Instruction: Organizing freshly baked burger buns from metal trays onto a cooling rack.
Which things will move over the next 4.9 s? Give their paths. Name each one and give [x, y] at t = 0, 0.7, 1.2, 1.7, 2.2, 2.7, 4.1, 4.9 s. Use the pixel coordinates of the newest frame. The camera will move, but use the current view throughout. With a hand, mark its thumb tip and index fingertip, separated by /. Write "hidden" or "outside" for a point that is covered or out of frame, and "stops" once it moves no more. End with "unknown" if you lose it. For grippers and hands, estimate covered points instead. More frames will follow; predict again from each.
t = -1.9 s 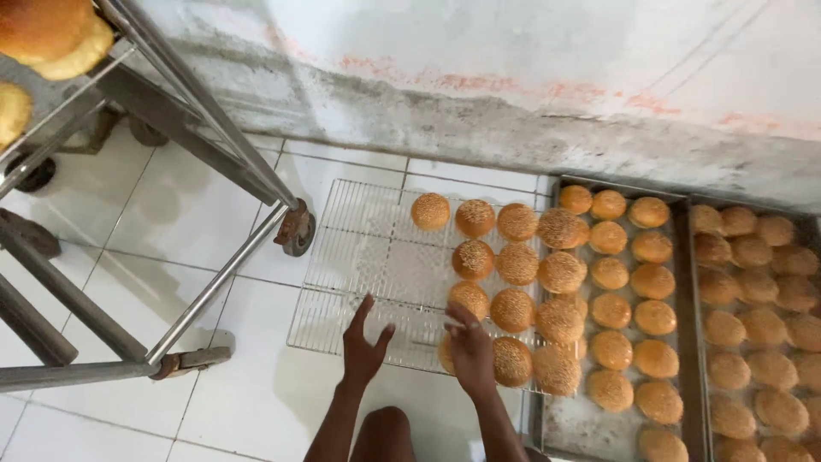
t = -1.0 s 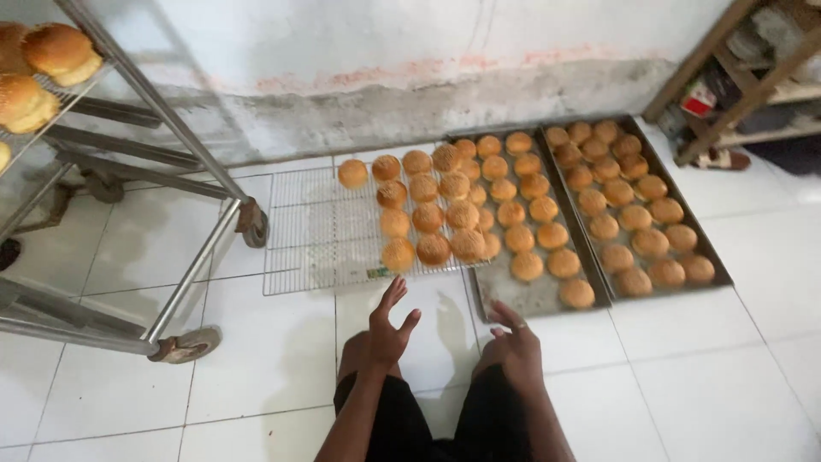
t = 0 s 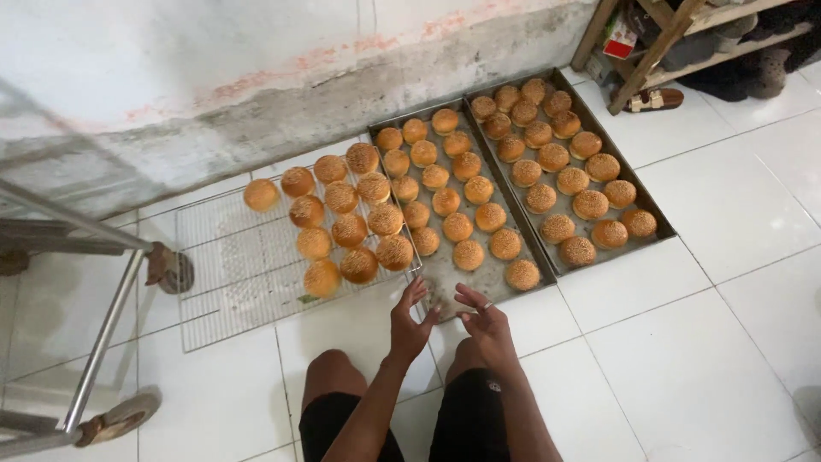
sesame burger bun: [468, 255] [468, 255] [469, 249] [477, 253] [470, 271] [412, 285] [266, 224] [271, 216]
left hand: [440, 306]/[419, 275] [471, 273]/[455, 241] [469, 266]/[460, 244] [474, 273]/[464, 248] [470, 294]/[453, 261] [409, 313]/[394, 269] [272, 238]/[253, 223] [276, 231]/[259, 214]
right hand: [461, 316]/[460, 289] [482, 269]/[494, 246] [466, 262]/[484, 233] [473, 270]/[492, 242] [464, 294]/[487, 256] [407, 312]/[434, 265] [263, 239]/[271, 203] [273, 229]/[278, 198]

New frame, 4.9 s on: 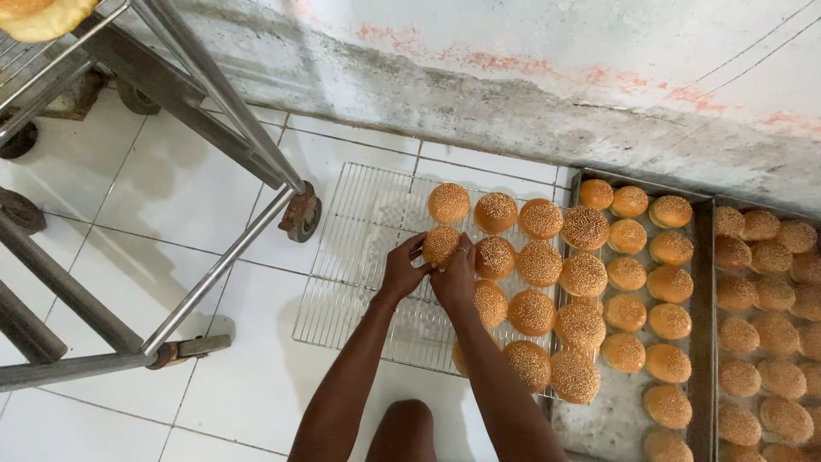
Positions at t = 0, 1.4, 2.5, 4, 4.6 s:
sesame burger bun: [667, 449] [667, 449] [667, 449] [643, 447] outside
left hand: [437, 266]/[426, 231] [492, 443]/[480, 392] outside [630, 459]/[643, 429] outside/[699, 461]
right hand: [436, 263]/[464, 233] outside outside outside/[680, 454] outside

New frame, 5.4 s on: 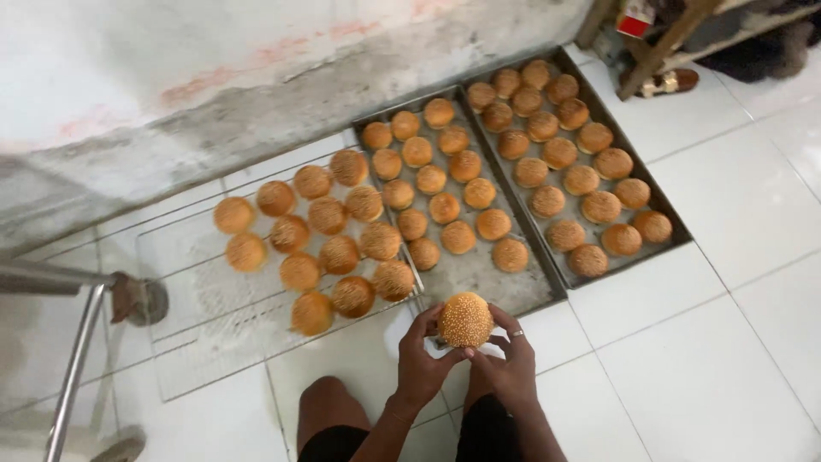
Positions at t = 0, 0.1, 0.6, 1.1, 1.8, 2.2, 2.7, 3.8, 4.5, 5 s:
sesame burger bun: [464, 320] [437, 329] [310, 378] [249, 338] [250, 287] [253, 282] [252, 286] [249, 293] stops
left hand: [474, 351]/[443, 303] [446, 360]/[413, 315] [325, 407]/[287, 369] [258, 358]/[223, 337] [255, 300]/[233, 283] [257, 298]/[235, 281] [258, 303]/[232, 281] [301, 355]/[268, 331] [395, 395]/[371, 357] [447, 412]/[422, 371]
right hand: [466, 348]/[488, 305] [442, 362]/[466, 314] [318, 411]/[332, 355] [256, 364]/[270, 317] [247, 305]/[269, 271] [249, 301]/[269, 268] [249, 305]/[269, 271] [315, 341]/[326, 308] [438, 383]/[450, 353] [495, 394]/[509, 364]

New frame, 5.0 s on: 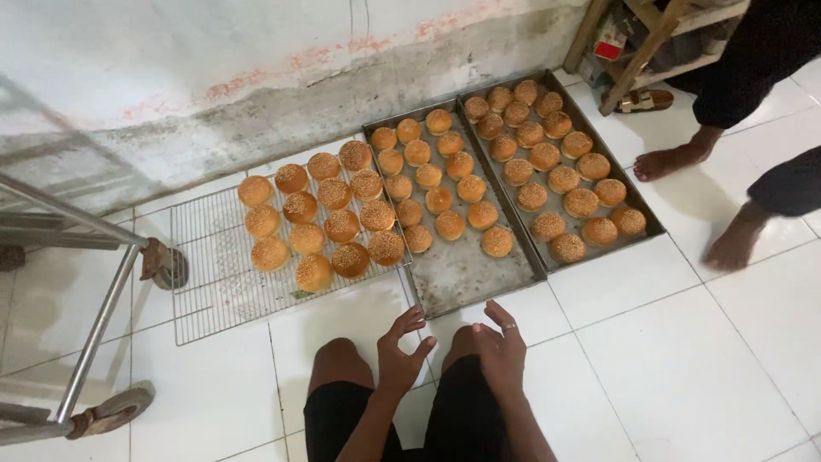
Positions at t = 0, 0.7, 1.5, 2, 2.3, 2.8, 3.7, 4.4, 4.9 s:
sesame burger bun: [496, 241] [496, 241] [493, 243] [494, 239] [491, 249] [474, 266] [344, 327] [284, 318] [266, 289]
left hand: [435, 340]/[416, 306] [477, 296]/[463, 271] [484, 272]/[478, 244] [485, 259]/[479, 235] [483, 266]/[474, 235] [463, 287]/[452, 250] [349, 355]/[314, 322] [294, 342]/[255, 318] [272, 305]/[240, 286]
right hand: [477, 326]/[492, 304] [493, 278]/[507, 261] [480, 251]/[508, 229] [487, 252]/[513, 231] [484, 265]/[510, 240] [463, 290]/[497, 257] [344, 354]/[366, 302] [280, 341]/[298, 296] [260, 305]/[278, 270]

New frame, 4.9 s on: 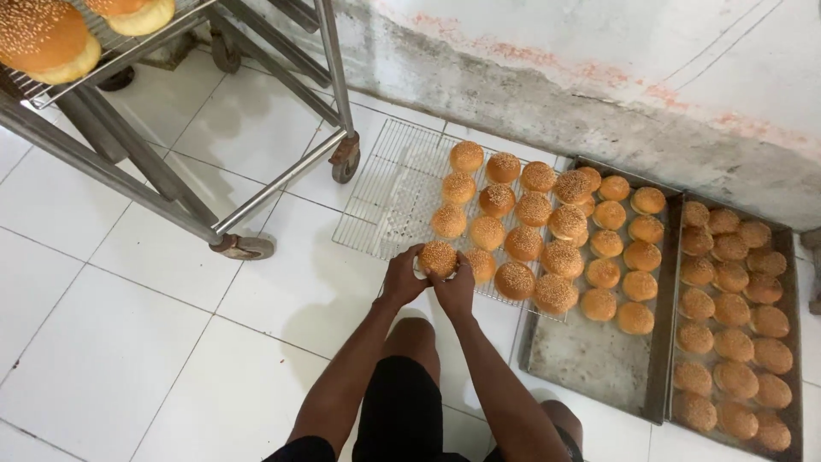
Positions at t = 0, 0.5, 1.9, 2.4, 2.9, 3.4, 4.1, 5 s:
left hand: [439, 280]/[425, 244] [434, 266]/[423, 237] [432, 282]/[426, 243] [436, 276]/[429, 237] [437, 237]/[430, 216] [448, 238]/[437, 215] [447, 244]/[441, 207] [434, 243]/[440, 209]
right hand: [427, 270]/[457, 251] [424, 262]/[445, 248] [430, 275]/[458, 241] [431, 271]/[457, 238] [455, 239]/[468, 208] [446, 240]/[465, 207] [455, 240]/[469, 202] [450, 242]/[475, 212]

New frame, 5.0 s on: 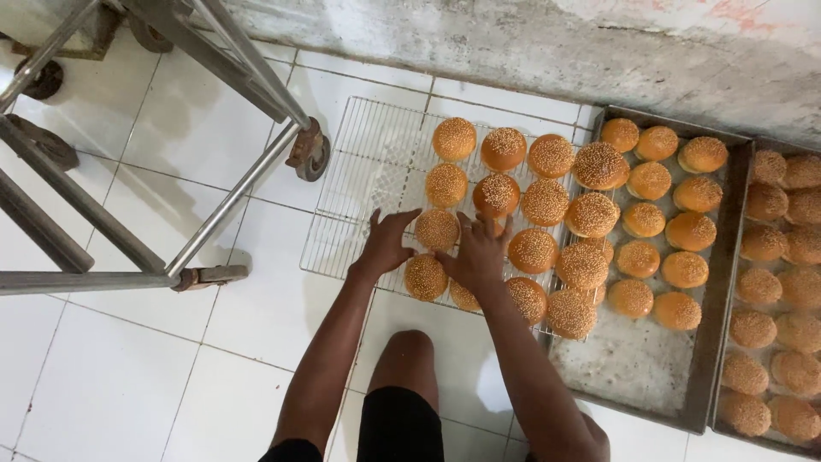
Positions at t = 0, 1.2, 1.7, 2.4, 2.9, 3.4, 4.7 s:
sesame burger bun: [676, 311] [676, 311] [676, 311] [676, 311] [676, 311] [657, 311] [687, 394]
left hand: [417, 254]/[419, 209] outside/[526, 456] outside outside/[635, 437] [661, 366]/[681, 330] [646, 325]/[668, 289] [701, 432]/[717, 380]
right hand: [434, 257]/[463, 213] outside outside outside [691, 378]/[736, 365] [651, 332]/[706, 317] [674, 419]/[735, 412]

